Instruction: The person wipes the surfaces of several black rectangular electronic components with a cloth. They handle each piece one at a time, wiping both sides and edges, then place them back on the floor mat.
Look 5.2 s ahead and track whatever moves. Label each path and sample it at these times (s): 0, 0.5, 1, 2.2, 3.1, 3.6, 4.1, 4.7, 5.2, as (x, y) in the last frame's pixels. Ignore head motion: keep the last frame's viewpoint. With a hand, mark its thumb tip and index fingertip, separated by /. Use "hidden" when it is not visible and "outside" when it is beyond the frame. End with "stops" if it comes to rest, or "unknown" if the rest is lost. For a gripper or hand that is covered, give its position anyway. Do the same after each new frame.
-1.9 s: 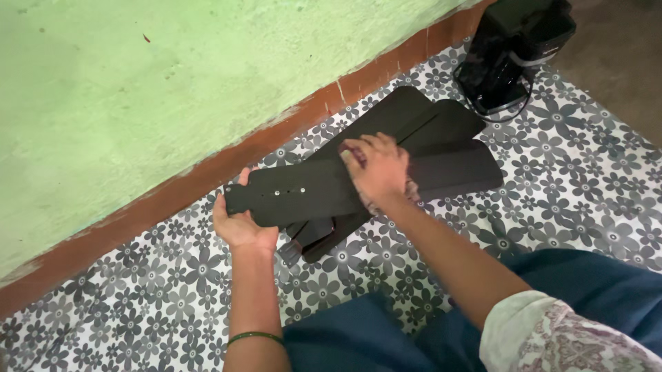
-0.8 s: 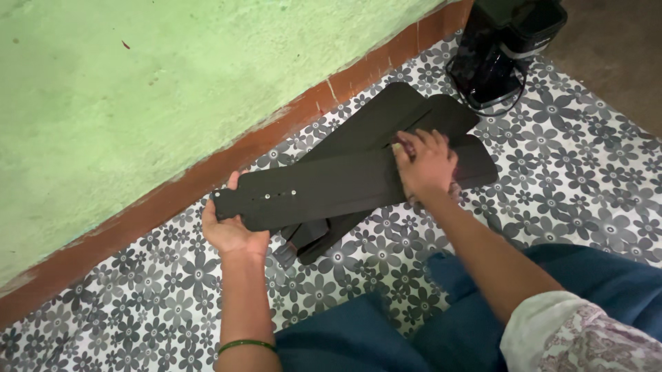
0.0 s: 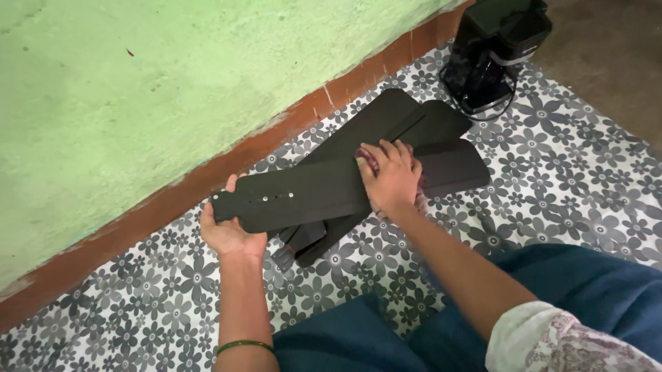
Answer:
maroon checked cloth: (390, 180) (447, 165) (425, 181) (433, 179) (455, 156) (410, 171) (460, 161) (398, 173) (446, 163)
right hand: (361, 164)/(365, 146) (420, 144)/(426, 132) (395, 162)/(405, 144) (405, 156)/(416, 140) (428, 135)/(435, 124) (383, 152)/(388, 136) (431, 138)/(437, 127) (369, 159)/(373, 140) (417, 143)/(423, 130)

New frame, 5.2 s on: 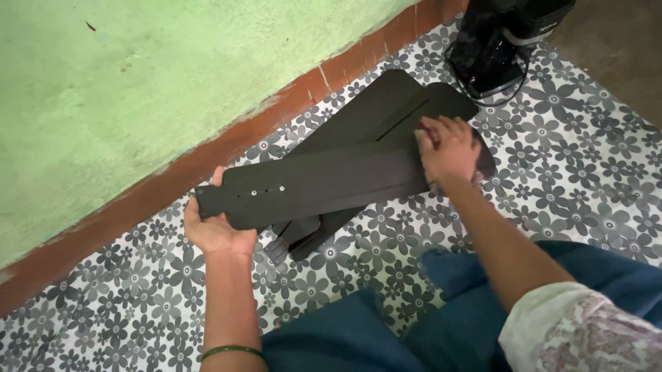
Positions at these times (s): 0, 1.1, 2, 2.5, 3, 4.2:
long black fan blade: (344, 179) (347, 179) (343, 180) (348, 178) (347, 178) (321, 182)
maroon checked cloth: (450, 156) (411, 160) (371, 172) (411, 157) (423, 155) (336, 211)
left hand: (190, 199)/(221, 167) (193, 198)/(223, 165) (193, 196)/(222, 164) (192, 196)/(226, 165) (194, 180)/(227, 167) (121, 218)/(192, 158)
right hand: (419, 134)/(426, 120) (376, 140)/(380, 124) (334, 154)/(335, 135) (378, 135)/(381, 122) (383, 137)/(389, 124) (316, 225)/(307, 206)

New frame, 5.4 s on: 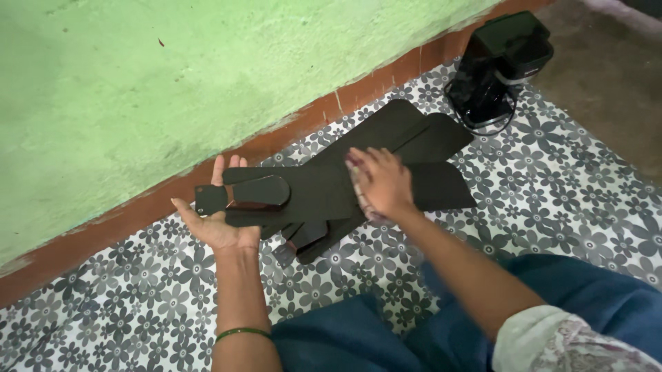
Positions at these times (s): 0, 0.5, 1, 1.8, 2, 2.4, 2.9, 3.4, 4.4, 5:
maroon checked cloth: (372, 188) (375, 184) (332, 191) (339, 190) (318, 191) (351, 190) (250, 201) (280, 201) (271, 200) (261, 200)
left hand: (168, 202)/(222, 158) (169, 201)/(222, 156) (168, 203)/(222, 159) (168, 200)/(222, 156) (167, 200)/(221, 157) (163, 204)/(221, 159) (160, 212)/(217, 157) (166, 214)/(226, 156) (163, 211)/(228, 152) (175, 208)/(228, 156)
right hand: (358, 171)/(356, 149) (359, 166)/(360, 147) (313, 175)/(310, 152) (319, 171)/(320, 149) (294, 179)/(292, 152) (336, 176)/(333, 152) (235, 181)/(223, 156) (268, 212)/(254, 177) (260, 216)/(231, 195) (244, 214)/(214, 193)

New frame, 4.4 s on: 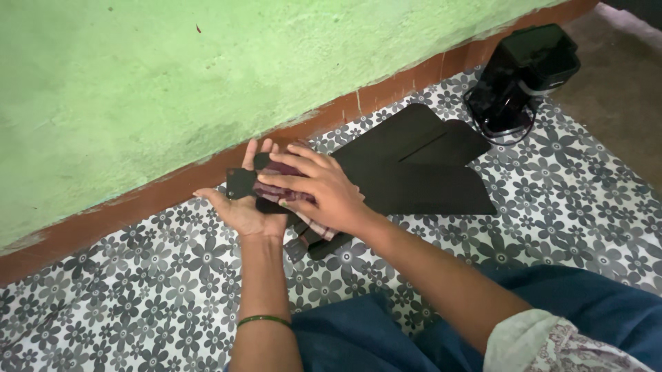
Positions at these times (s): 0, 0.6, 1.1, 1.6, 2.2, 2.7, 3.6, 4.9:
maroon checked cloth: (298, 189) (288, 189) (275, 189) (272, 189) (279, 187) (287, 186) (322, 188) (316, 209)
left hand: (190, 193)/(256, 140) (201, 191)/(255, 144) (228, 174)/(252, 138) (228, 177)/(254, 144) (232, 177)/(254, 141) (225, 183)/(255, 154) (200, 185)/(255, 149) (195, 185)/(255, 144)
right hand: (286, 204)/(260, 181) (270, 202)/(244, 178) (248, 196)/(228, 180) (247, 188)/(225, 173) (248, 186)/(231, 166) (261, 166)/(269, 155) (292, 164)/(303, 155) (283, 215)/(263, 201)

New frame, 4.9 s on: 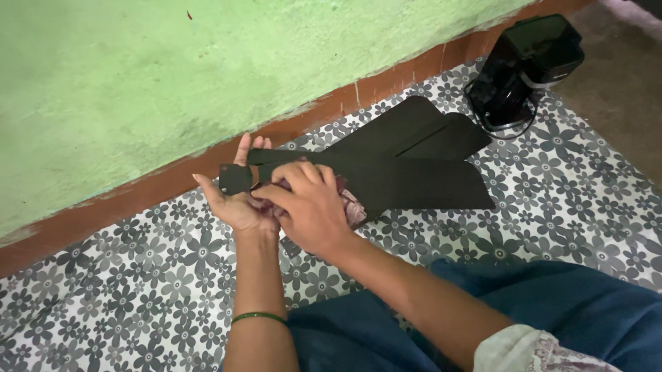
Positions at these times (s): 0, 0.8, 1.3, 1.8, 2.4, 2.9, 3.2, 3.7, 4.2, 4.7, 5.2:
maroon checked cloth: (313, 203) (341, 190) (376, 183) (375, 184) (351, 209) (350, 214) (345, 197) (422, 187) (415, 183) (378, 187) (471, 184)
left hand: (189, 177)/(252, 135) (192, 175)/(251, 138) (190, 178)/(249, 140) (190, 177)/(248, 141) (189, 178)/(247, 142) (190, 174)/(249, 139) (190, 175)/(246, 139) (192, 174)/(251, 142) (200, 165)/(255, 137) stops
right hand: (279, 209)/(259, 195) (315, 165)/(312, 151) (357, 162)/(357, 149) (349, 166)/(354, 149) (325, 198)/(329, 172) (321, 201)/(325, 178) (315, 179)/(316, 158) (395, 163)/(402, 148) (388, 157)/(401, 142) (344, 167)/(348, 145) (446, 163)/(455, 149)

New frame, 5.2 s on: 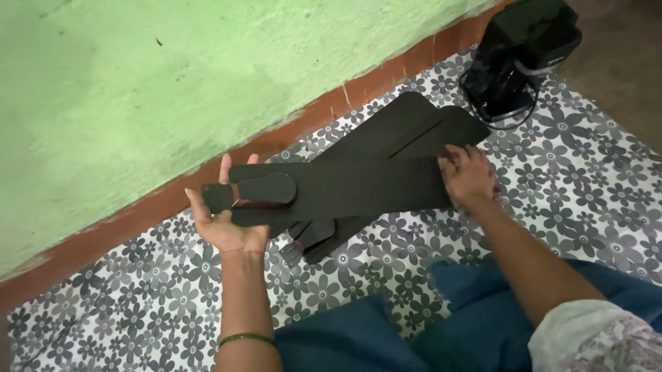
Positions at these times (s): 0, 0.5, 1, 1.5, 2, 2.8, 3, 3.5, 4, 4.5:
maroon checked cloth: (468, 182) (414, 190) (344, 194) (426, 177) (459, 180) (374, 194) (421, 188) (466, 186) (362, 196) (405, 195)
left hand: (183, 190)/(229, 157) (191, 186)/(230, 155) (191, 193)/(228, 174) (190, 191)/(237, 163) (192, 186)/(238, 158) (188, 192)/(232, 166) (189, 194)/(231, 167) (189, 185)/(236, 157) (188, 190)/(232, 161) (188, 192)/(228, 161)
right hand: (441, 162)/(449, 147) (383, 169)/(392, 148) (313, 181)/(313, 156) (397, 156)/(402, 144) (432, 156)/(441, 142) (344, 178)/(346, 155) (392, 169)/(397, 150) (440, 166)/(451, 150) (329, 180)/(337, 155) (371, 175)/(376, 155)

